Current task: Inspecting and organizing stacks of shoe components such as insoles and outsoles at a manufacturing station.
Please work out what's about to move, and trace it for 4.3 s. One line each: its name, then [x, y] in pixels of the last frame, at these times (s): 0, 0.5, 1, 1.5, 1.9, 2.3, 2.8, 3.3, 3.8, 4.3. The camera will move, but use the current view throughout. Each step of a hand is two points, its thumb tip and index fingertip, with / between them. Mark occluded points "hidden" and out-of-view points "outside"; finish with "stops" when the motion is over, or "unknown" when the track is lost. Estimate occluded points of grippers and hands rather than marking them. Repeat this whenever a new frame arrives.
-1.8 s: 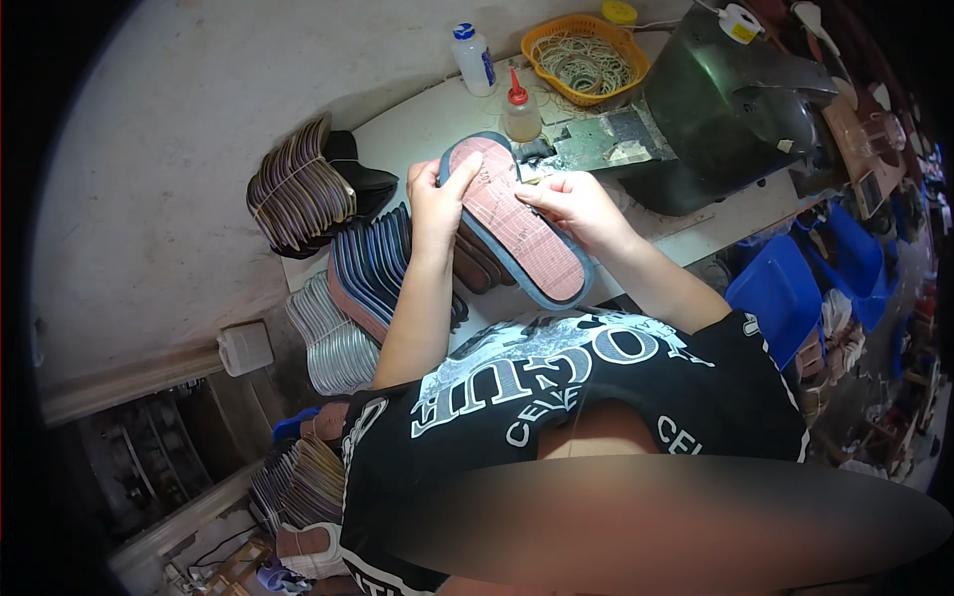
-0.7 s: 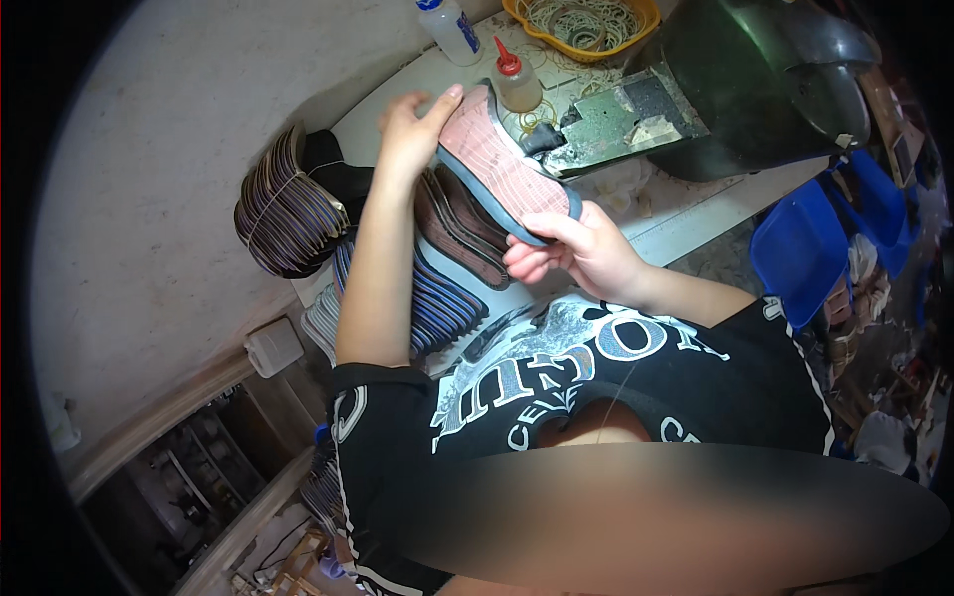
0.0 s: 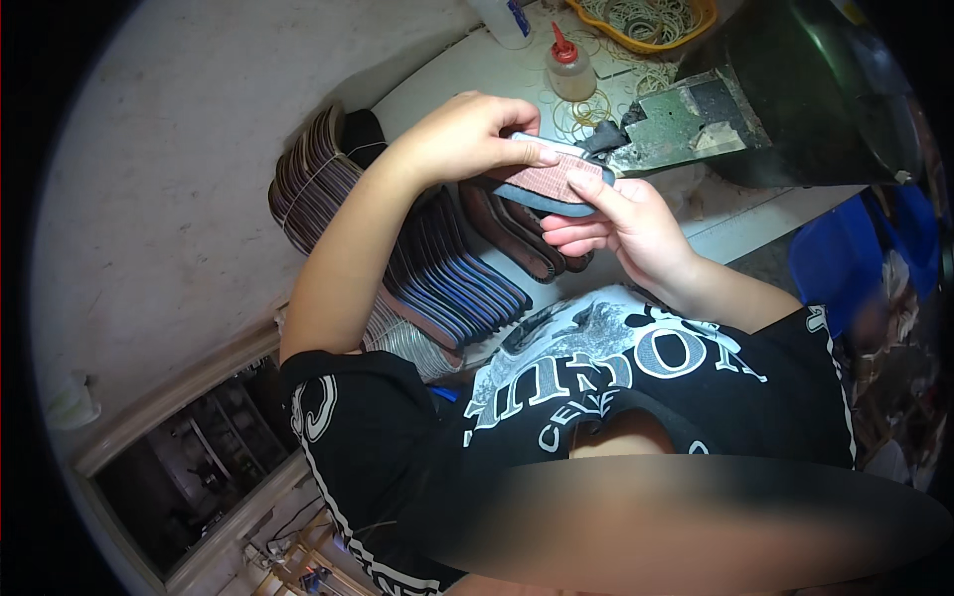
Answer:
pink insole with dark edging: [534, 176] [499, 219] [571, 244] [588, 203] [560, 171] [554, 168] [544, 169] [526, 219] [575, 238] [577, 192]
left hand: [549, 162]/[520, 145] [542, 165]/[519, 176] [566, 167]/[552, 202] [547, 130]/[513, 163] [558, 162]/[556, 144] [535, 143]/[498, 100] [537, 157]/[518, 115] [554, 186]/[524, 198] [574, 193]/[545, 227] [550, 157]/[517, 199]
right hand: [582, 172]/[553, 197] [581, 160]/[553, 177] [596, 173]/[591, 191] [605, 248]/[585, 239] [582, 217]/[563, 202] [567, 227]/[550, 228] [582, 175]/[552, 195] [579, 175]/[553, 204] [581, 227]/[575, 217] [628, 231]/[612, 240]

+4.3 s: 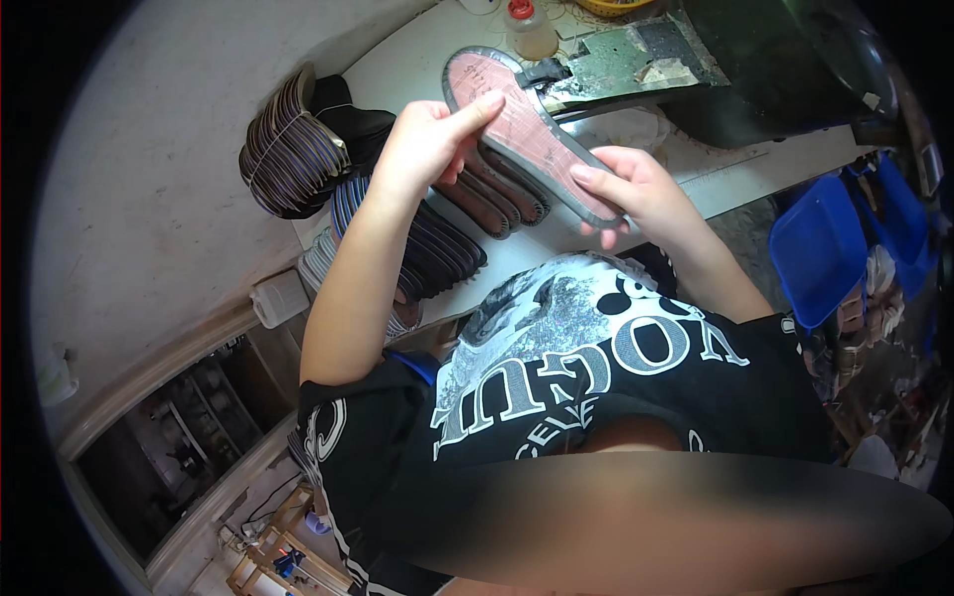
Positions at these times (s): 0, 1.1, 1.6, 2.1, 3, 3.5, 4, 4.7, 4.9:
pink insole with dark edging: [528, 137] [423, 238] [473, 172] [470, 198] stops
pink insole with dark edging: [400, 310] [400, 310] [377, 266] [405, 199] [501, 171] [523, 147] [517, 115] [493, 117] [483, 121]
left hand: [498, 101]/[466, 145] [378, 207]/[403, 172] [359, 224]/[310, 231] [445, 254]/[346, 242] [471, 130]/[459, 103] [472, 86]/[469, 81] [472, 47]/[475, 60] [501, 102]/[482, 83] [497, 101]/[477, 91]
right hand: [577, 170]/[564, 184] [467, 308]/[479, 293] [483, 207]/[509, 188] [446, 268]/[437, 240] [526, 165]/[522, 188] [564, 111]/[553, 149] [549, 158]/[526, 185] [528, 104]/[504, 134] [528, 96]/[502, 134]

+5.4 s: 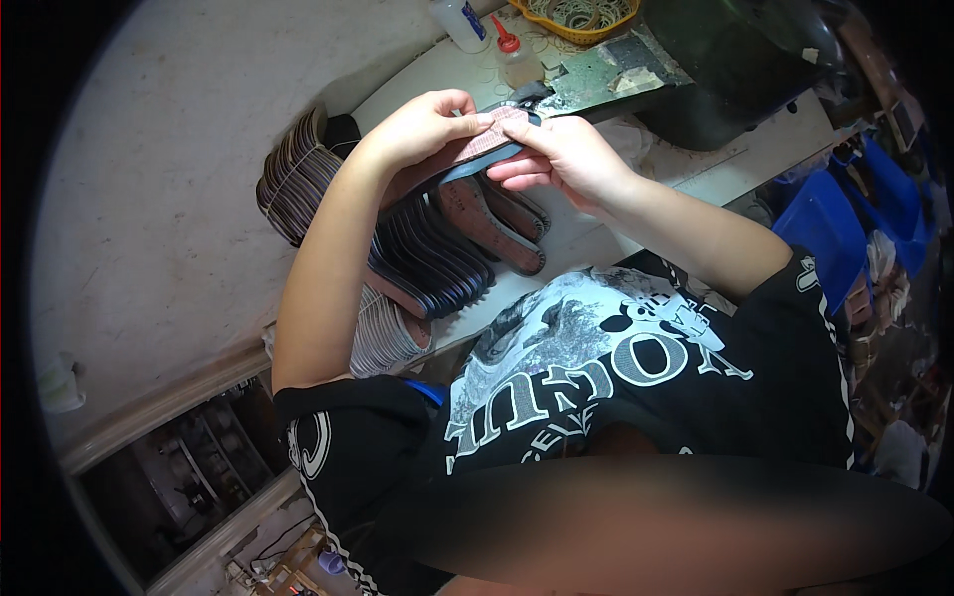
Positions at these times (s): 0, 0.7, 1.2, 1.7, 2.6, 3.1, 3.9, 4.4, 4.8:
pink insole with dark edging: [465, 152] [501, 214] [541, 188] [512, 149] [491, 134] [478, 131] [523, 187] [526, 149] [453, 196]
left hand: [492, 118]/[480, 134] [513, 141]/[492, 172] [511, 117]/[490, 156] [486, 86]/[482, 115] [492, 123]/[503, 77] [483, 127]/[470, 125] [508, 145]/[492, 188] [497, 121]/[470, 163] [412, 163]/[421, 194]
right hand: [511, 116]/[495, 141] [527, 126]/[519, 145] [542, 176]/[532, 184] [523, 153]/[509, 153] [510, 153]/[501, 164] [520, 123]/[503, 161] [517, 178]/[515, 165] [579, 175]/[573, 191] [503, 220]/[506, 234]

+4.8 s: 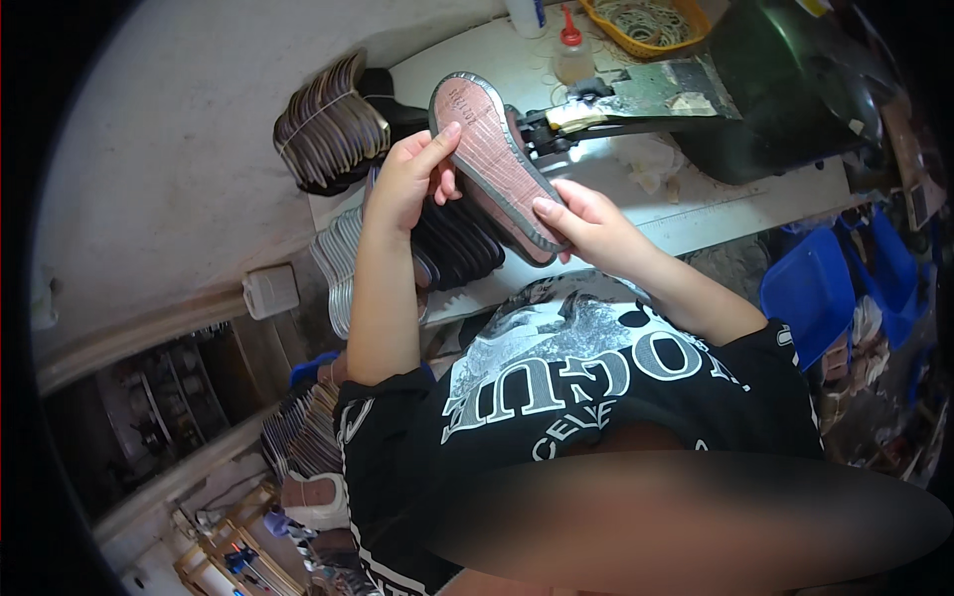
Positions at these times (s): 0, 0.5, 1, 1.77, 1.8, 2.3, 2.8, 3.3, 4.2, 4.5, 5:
pink insole with dark edging: [496, 167] [511, 182] [510, 175] hidden hidden hidden [512, 201] stops
pink insole with dark edging: hidden [375, 227] [384, 235] [500, 202] [502, 201] [512, 170] [563, 152] [558, 127] [537, 115] [526, 120] [496, 165]
left hand: [455, 127]/[454, 161] [450, 199]/[420, 185] [454, 195]/[445, 196] [456, 161]/[466, 137] [460, 156]/[472, 134] [498, 133]/[487, 113] [524, 90]/[527, 91] [527, 58]/[526, 75] [540, 110]/[531, 94] [539, 113]/[524, 109] [541, 118]/[520, 134]
right hand: [536, 202]/[533, 217] [528, 231]/[537, 203] [527, 248]/[519, 230] [540, 219]/[503, 202] [545, 210]/[505, 200] [538, 185]/[547, 203] [604, 125]/[580, 143] [593, 164]/[566, 181] [568, 121]/[534, 143] [574, 115]/[538, 144] [576, 112]/[547, 127]

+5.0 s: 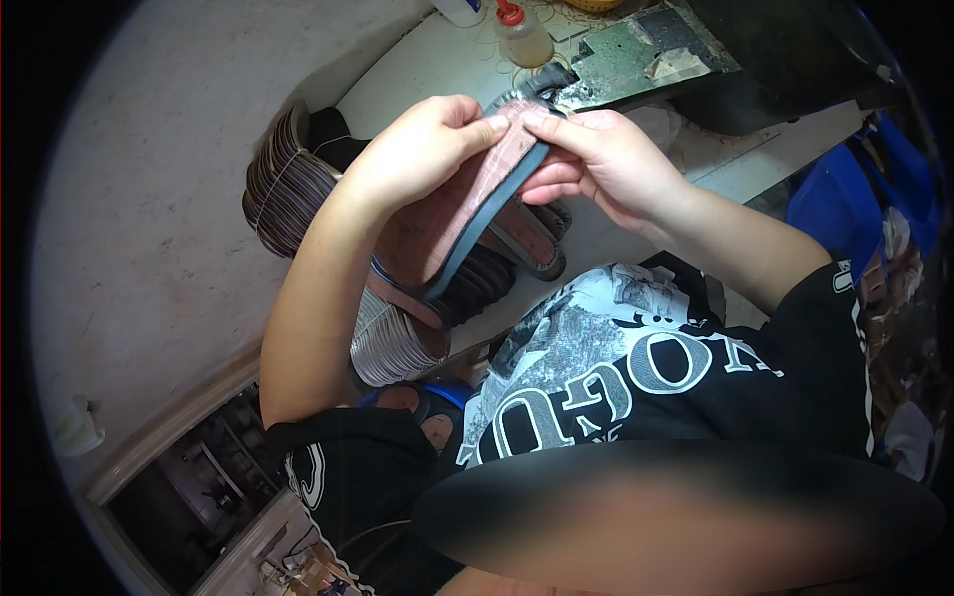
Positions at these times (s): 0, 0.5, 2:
pink insole with dark edging: [465, 201] [565, 207] [494, 277]
left hand: [502, 127]/[486, 149] [520, 113]/[503, 163] [436, 192]/[493, 215]
right hand: [538, 114]/[511, 138] [567, 190]/[553, 199] [513, 320]/[523, 288]

